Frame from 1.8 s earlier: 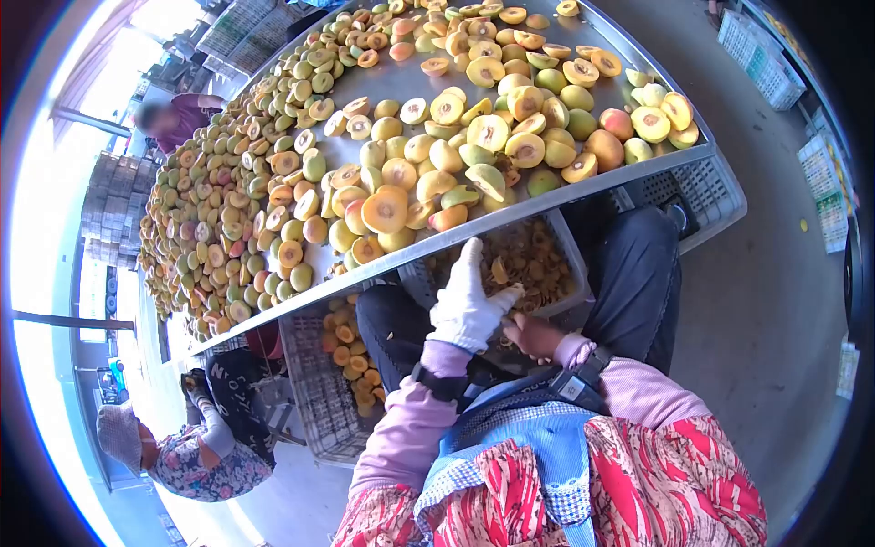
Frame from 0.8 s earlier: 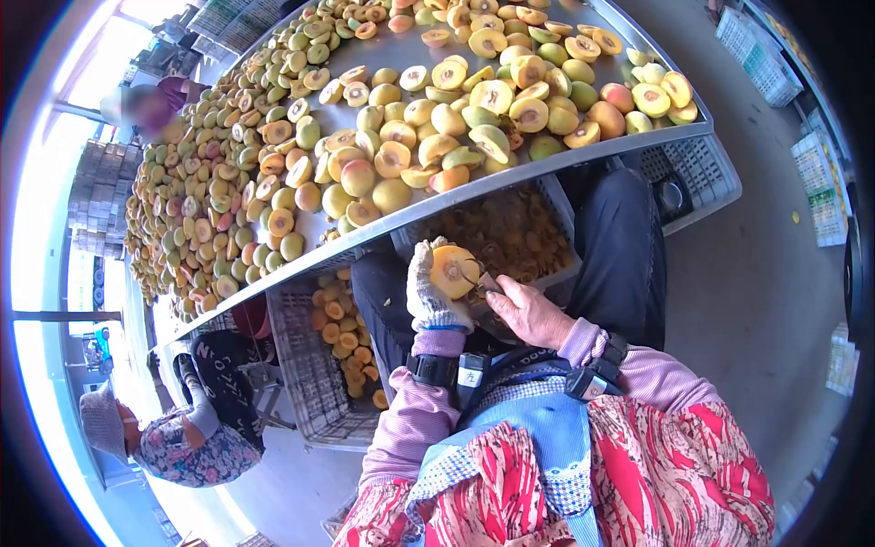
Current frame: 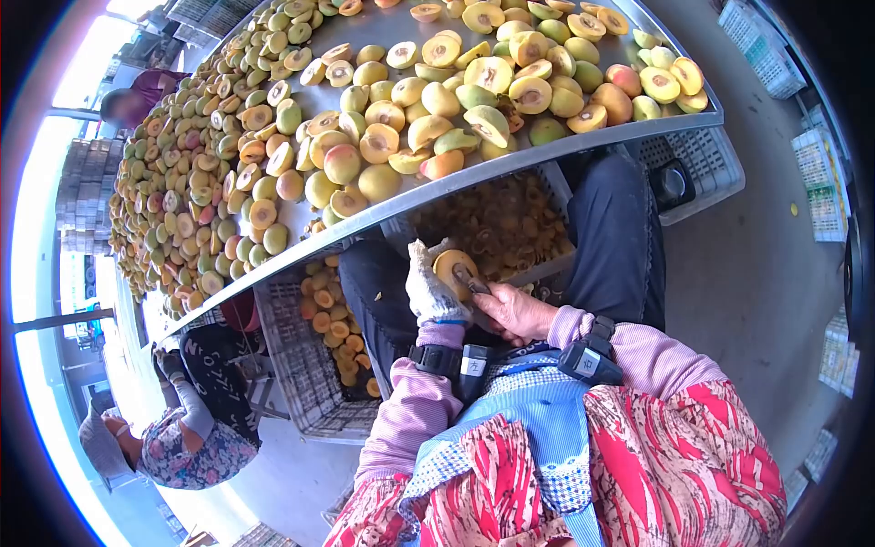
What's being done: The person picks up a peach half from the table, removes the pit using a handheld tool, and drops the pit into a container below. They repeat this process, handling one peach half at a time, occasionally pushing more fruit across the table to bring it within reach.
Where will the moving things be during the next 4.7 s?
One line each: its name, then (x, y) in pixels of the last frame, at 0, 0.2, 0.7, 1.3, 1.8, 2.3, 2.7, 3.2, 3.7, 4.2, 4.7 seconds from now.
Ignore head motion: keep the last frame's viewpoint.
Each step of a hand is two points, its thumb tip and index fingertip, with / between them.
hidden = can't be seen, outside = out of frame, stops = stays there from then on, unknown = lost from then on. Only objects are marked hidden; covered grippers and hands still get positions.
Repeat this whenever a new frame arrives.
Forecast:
metal pitting tool: (472, 282) (475, 287) (475, 292) (472, 298) (498, 280) (499, 270) (483, 252) (494, 226) (408, 132) (415, 276) (456, 277)
large orange peach half: (455, 272) (461, 276) (464, 273) (470, 272) (442, 253) hidden hidden hidden hidden hidden hidden
yellow-orange peach half: hidden hidden hidden hidden hidden hidden hidden (465, 266) (338, 238) (379, 273) (442, 273)
red-blushed peach half: (342, 163) (342, 163) (342, 163) (342, 163) (342, 163) (342, 163) (331, 145) (473, 249) (428, 179) (380, 114) (380, 114)
left hand: (411, 243)/(448, 243) (423, 231)/(463, 244) (435, 240)/(454, 240) (453, 248)/(465, 243) (393, 240)/(420, 233) (327, 186)/(312, 167) (341, 150)/(331, 135) (489, 283)/(460, 224) (310, 250)/(339, 207) (335, 259)/(379, 246) (407, 254)/(428, 240)
right hand: (474, 297)/(474, 308) (479, 299)/(483, 314) (475, 303)/(471, 297) (481, 309)/(491, 326) (495, 290)/(505, 278) (497, 278)/(501, 260) (484, 273)/(489, 262) (485, 242)/(476, 248) (427, 150)/(400, 186) (424, 285)/(431, 297) (460, 295)/(462, 290)

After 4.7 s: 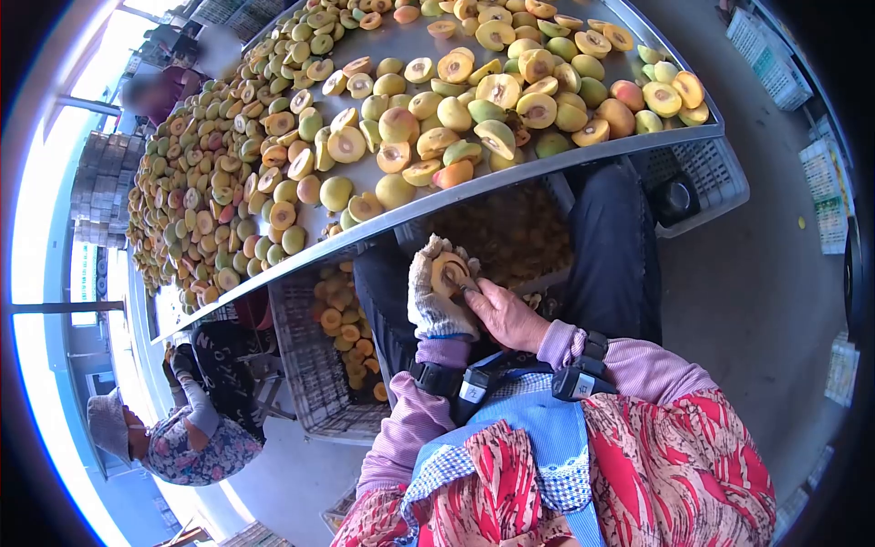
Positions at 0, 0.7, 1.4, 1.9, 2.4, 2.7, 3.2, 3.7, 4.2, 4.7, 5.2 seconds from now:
metal pitting tool: (463, 280) (459, 279) (464, 289) (471, 311) (485, 315) (500, 319) (495, 299) (509, 257) (499, 252) (452, 245) (491, 271)
yellow-orange peach half: (450, 275) (445, 271) (449, 279) (459, 296) (491, 288) (485, 283) (477, 276) (452, 252) hidden hidden hidden
small orange peach half: (365, 206) (365, 206) (365, 206) (365, 206) (365, 206) (365, 206) (365, 206) (365, 206) (365, 206) (388, 227) (455, 268)
left hand: (418, 256)/(438, 244) (408, 249)/(438, 243) (410, 254)/(442, 251) (442, 259)/(468, 272) (490, 273)/(493, 283) (505, 278)/(497, 283) (465, 236)/(485, 250) (418, 230)/(442, 227) (322, 223)/(296, 217) (386, 220)/(379, 208) (424, 261)/(437, 250)
right hand: (466, 296)/(468, 293) (463, 291)/(455, 298) (462, 297)/(466, 315) (474, 317)/(493, 336) (488, 316)/(508, 336) (495, 308)/(514, 329) (498, 292)/(512, 316) (508, 279)/(520, 301) (502, 264)/(509, 282) (461, 264)/(463, 278) (491, 284)/(501, 284)

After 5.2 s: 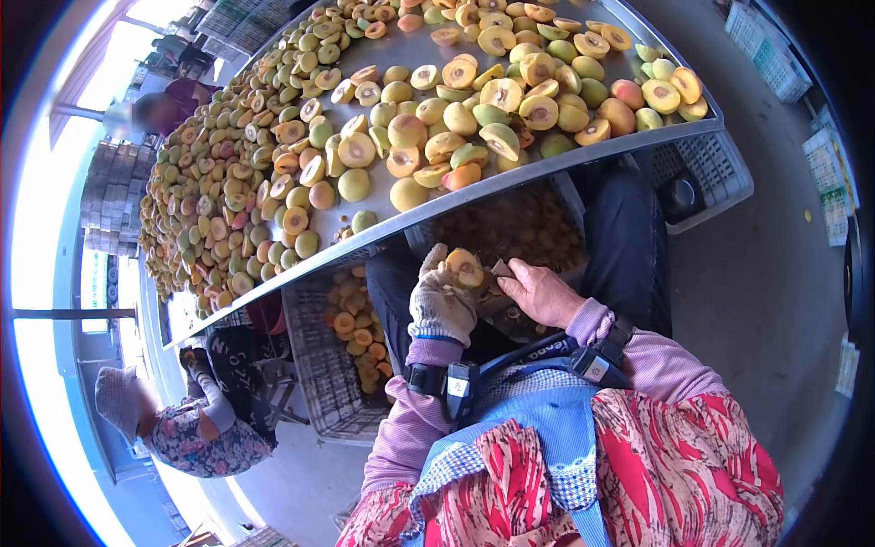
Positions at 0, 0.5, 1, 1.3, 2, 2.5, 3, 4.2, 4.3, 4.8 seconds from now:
metal pitting tool: (499, 269) (484, 275) (477, 277) (477, 286) (522, 258) (510, 255) (500, 253) (496, 248) (489, 239) (484, 264)
small orange peach half: (463, 268) (466, 269) (464, 268) (466, 276) (476, 252) hidden hidden hidden hidden hidden
yellow peach half: (409, 194) (409, 194) (409, 194) (409, 194) (409, 194) (404, 189) (367, 175) (469, 273) (474, 275) (465, 275)
left hand: (434, 261)/(446, 250) (440, 255)/(456, 246) (429, 243)/(455, 245) (438, 241)/(462, 247) (456, 217)/(475, 220) (401, 196)/(381, 187) (372, 174)/(366, 168) (447, 252)/(458, 241) stops
right hand: (499, 281)/(509, 282) (486, 288)/(496, 294) (479, 287)/(489, 308) (478, 293)/(492, 311) (529, 259)/(532, 289) (524, 291)/(528, 285) (502, 267)/(506, 278) (496, 265)/(503, 260) (494, 259)/(499, 244) (489, 286)/(491, 275)

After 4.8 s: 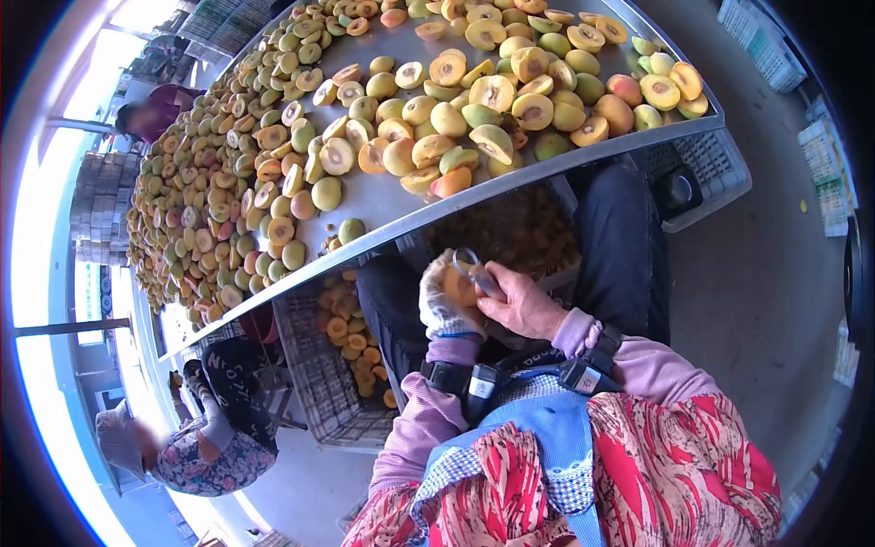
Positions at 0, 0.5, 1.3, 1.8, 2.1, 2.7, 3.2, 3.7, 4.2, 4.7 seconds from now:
metal pitting tool: (479, 276) (477, 290) (478, 288) (472, 295) (474, 294) (487, 325) (490, 334) (511, 271) (491, 278) (464, 287)
yellow peach half: (459, 284) (463, 285) (464, 278) (458, 285) (462, 286) (471, 309) (482, 318) hidden hidden hidden
yellow-green peach half: (327, 193) (327, 193) (327, 193) (327, 193) (327, 193) (327, 193) (327, 193) (327, 193) (328, 187) (444, 283)
left hand: (442, 266)/(451, 255) (431, 271)/(445, 256) (427, 252)/(449, 247) (414, 269)/(443, 257) (414, 269)/(447, 256) (447, 260)/(474, 275) (480, 285)/(498, 292) (333, 261)/(320, 261) (339, 189)/(321, 181) (404, 266)/(442, 254)
right hand: (485, 299)/(487, 287) (476, 308)/(486, 303) (477, 300)/(483, 296) (473, 314)/(484, 302) (473, 314)/(485, 305) (486, 339)/(480, 332) (498, 340)/(517, 357) (508, 279)/(516, 269) (489, 286)/(494, 280) (472, 305)/(476, 306)

